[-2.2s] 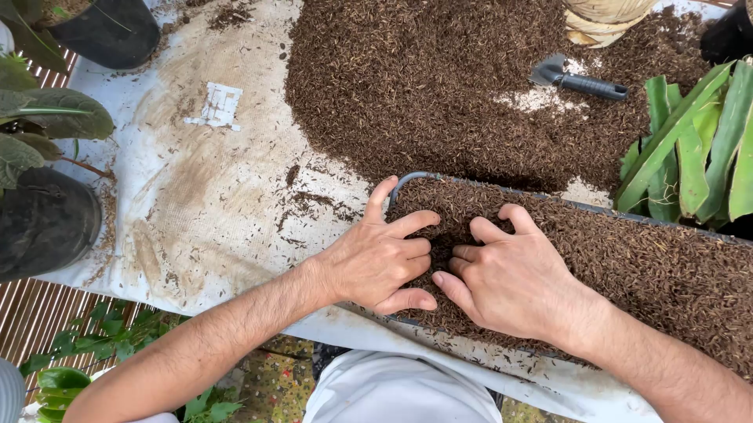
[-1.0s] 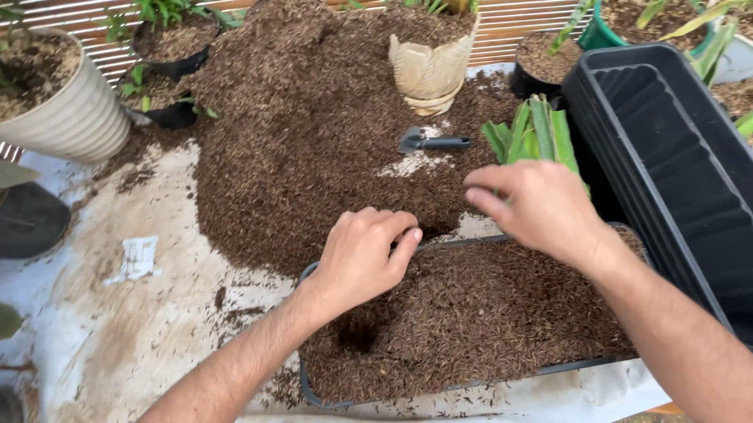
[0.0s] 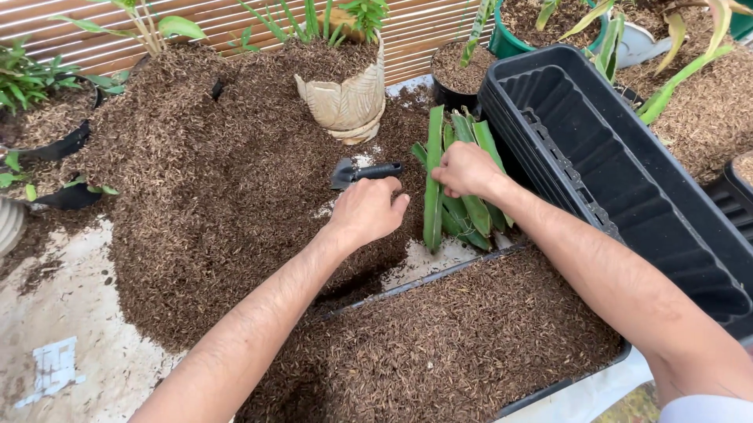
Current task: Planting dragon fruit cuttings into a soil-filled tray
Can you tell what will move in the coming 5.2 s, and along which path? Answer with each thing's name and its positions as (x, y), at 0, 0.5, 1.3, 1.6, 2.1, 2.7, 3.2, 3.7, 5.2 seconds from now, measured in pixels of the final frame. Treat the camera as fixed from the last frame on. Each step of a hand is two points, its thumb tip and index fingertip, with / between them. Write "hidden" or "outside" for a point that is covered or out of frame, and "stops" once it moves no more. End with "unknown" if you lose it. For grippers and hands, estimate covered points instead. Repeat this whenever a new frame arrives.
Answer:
green dragon fruit cutting: (434, 179) (361, 147) (272, 378) outside outside outside outside stops
left hand: (406, 202)/(400, 193) (362, 231)/(349, 170) (257, 419)/(269, 368) outside/(241, 396) outside/(258, 422) outside outside stops
right hand: (430, 173)/(442, 188) (357, 196)/(367, 213) outside/(242, 403) outside/(270, 421) outside outside outside/(310, 346) outside/(312, 359) outside/(308, 366)

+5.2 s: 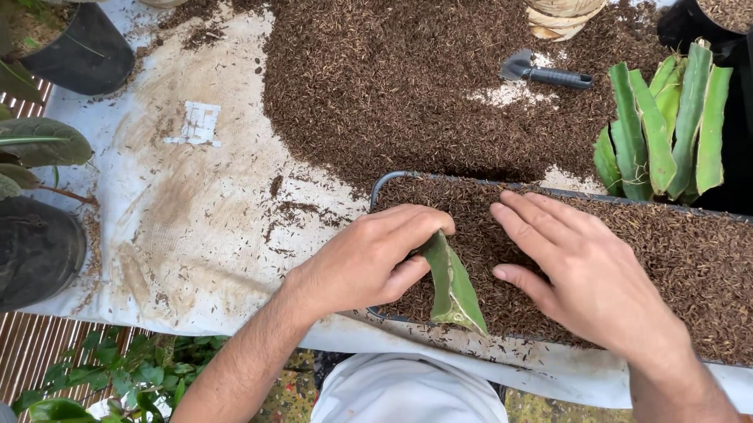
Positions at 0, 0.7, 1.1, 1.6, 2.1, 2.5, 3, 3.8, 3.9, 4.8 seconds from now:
green dragon fruit cutting: (452, 286) (459, 295) (458, 291) (458, 280) (450, 273) (451, 272) (450, 271) (448, 270) stops
left hand: (427, 254)/(451, 232) (420, 261)/(457, 234) (435, 257)/(454, 212) (436, 258)/(422, 188) (429, 249)/(439, 209) (428, 251)/(439, 216) (424, 252)/(436, 215) (429, 255)/(437, 207) (424, 265)/(416, 197) (410, 264)/(420, 224)
right hand: (496, 276)/(493, 206) (431, 226)/(414, 205) (457, 245)/(406, 217) (452, 271)/(413, 215) (492, 305)/(482, 222) (484, 290)/(460, 268) (448, 316)/(427, 296) (449, 305)/(439, 286) (476, 285)/(466, 266) (451, 259)/(433, 209)

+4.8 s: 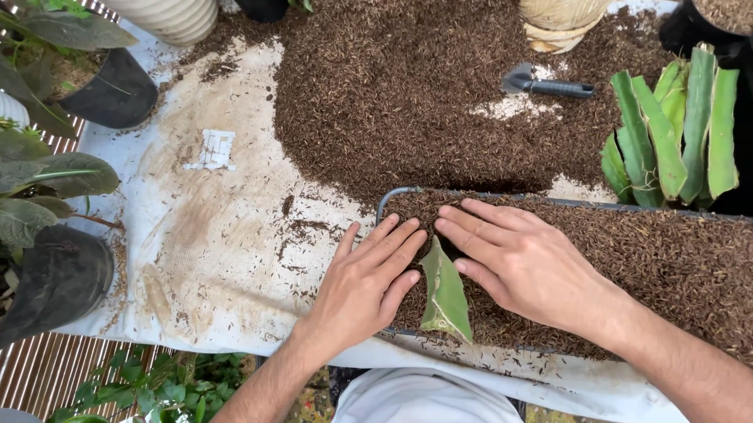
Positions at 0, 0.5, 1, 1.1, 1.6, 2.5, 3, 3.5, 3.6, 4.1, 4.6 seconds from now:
left hand: (416, 274)/(424, 235) (420, 266)/(429, 234) (421, 267)/(425, 226) (422, 265)/(425, 227) (422, 305)/(419, 284) (410, 286)/(408, 248) (403, 294)/(407, 257) (416, 290)/(413, 252) (415, 289)/(412, 251) (415, 287)/(417, 245) (409, 287)/(419, 246)
right hand: (456, 268)/(436, 220) (451, 270)/(435, 232) (452, 252)/(425, 217) (449, 256)/(426, 218) (460, 281)/(438, 248) (439, 305)/(422, 265) (442, 316)/(427, 274) (456, 309)/(433, 281) (453, 307)/(449, 286) (450, 314)/(436, 286) (454, 306)/(435, 285)

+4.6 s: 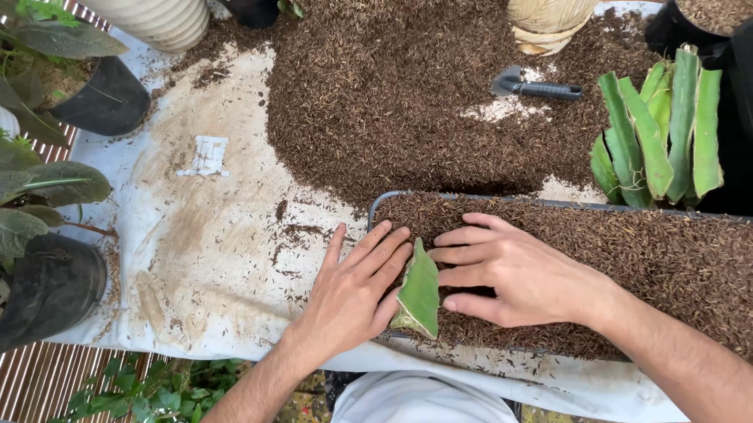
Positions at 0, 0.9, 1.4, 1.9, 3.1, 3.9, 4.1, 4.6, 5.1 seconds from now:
left hand: (401, 289)/(410, 248) (410, 284)/(408, 230) (401, 284)/(414, 228) (401, 282)/(414, 228) (398, 275)/(411, 209) (407, 336)/(394, 249) (409, 341)/(399, 244) (408, 286)/(406, 230) (405, 281)/(408, 243)
right hand: (444, 307)/(426, 287) (510, 303)/(500, 226) (441, 299)/(446, 226) (445, 322)/(435, 248) (430, 290)/(418, 213) (441, 335)/(444, 251) (432, 321)/(435, 249) (435, 288)/(428, 242) (439, 282)/(424, 248)

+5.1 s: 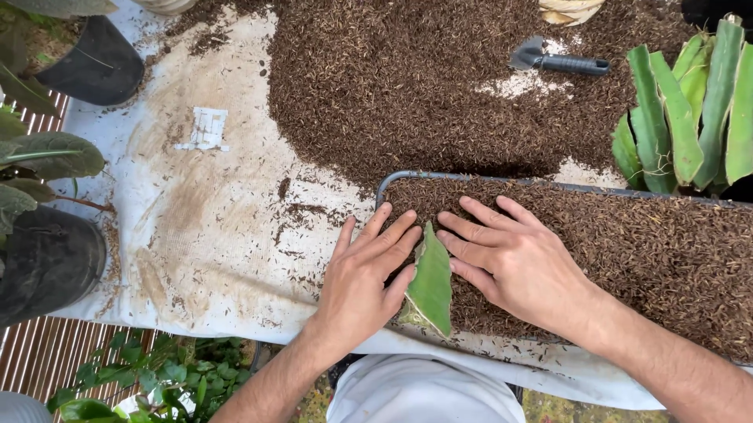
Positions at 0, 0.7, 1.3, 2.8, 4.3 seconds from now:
soil-filled rectangular tray: (573, 264) (573, 264) (573, 264) (531, 252) (517, 248)
left hand: (414, 268)/(419, 228) (402, 259)/(409, 234) (398, 278)/(416, 238) (474, 304)/(436, 226) (431, 312)/(423, 236)
right hand: (450, 270)/(435, 234) (443, 264)/(435, 231) (453, 276)/(447, 245) (495, 173)/(516, 186) (436, 293)/(433, 238)

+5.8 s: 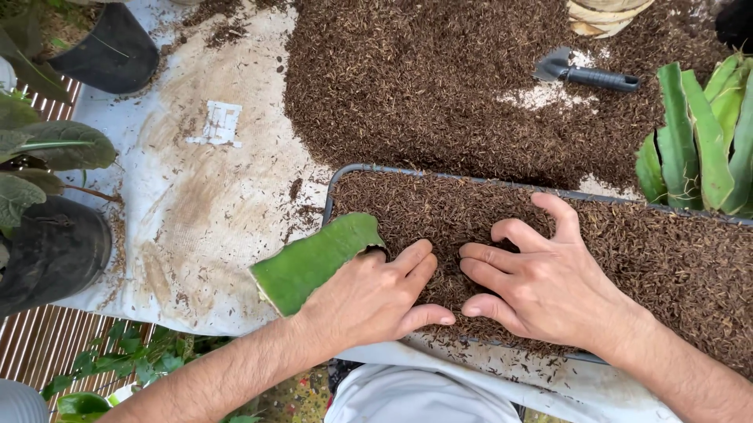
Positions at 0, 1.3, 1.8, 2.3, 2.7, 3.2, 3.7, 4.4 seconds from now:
left hand: (454, 319)/(420, 272) (469, 334)/(421, 270) (464, 329)/(415, 280) (473, 337)/(417, 281) (464, 333)/(412, 274) (472, 338)/(418, 280) (472, 344)/(430, 258) (470, 342)/(408, 296)
right hand: (461, 307)/(468, 264) (439, 308)/(459, 262) (460, 312)/(458, 261) (423, 304)/(464, 267) (440, 306)/(466, 261) (424, 308)/(464, 268) (445, 316)/(455, 263) (436, 313)/(472, 277)

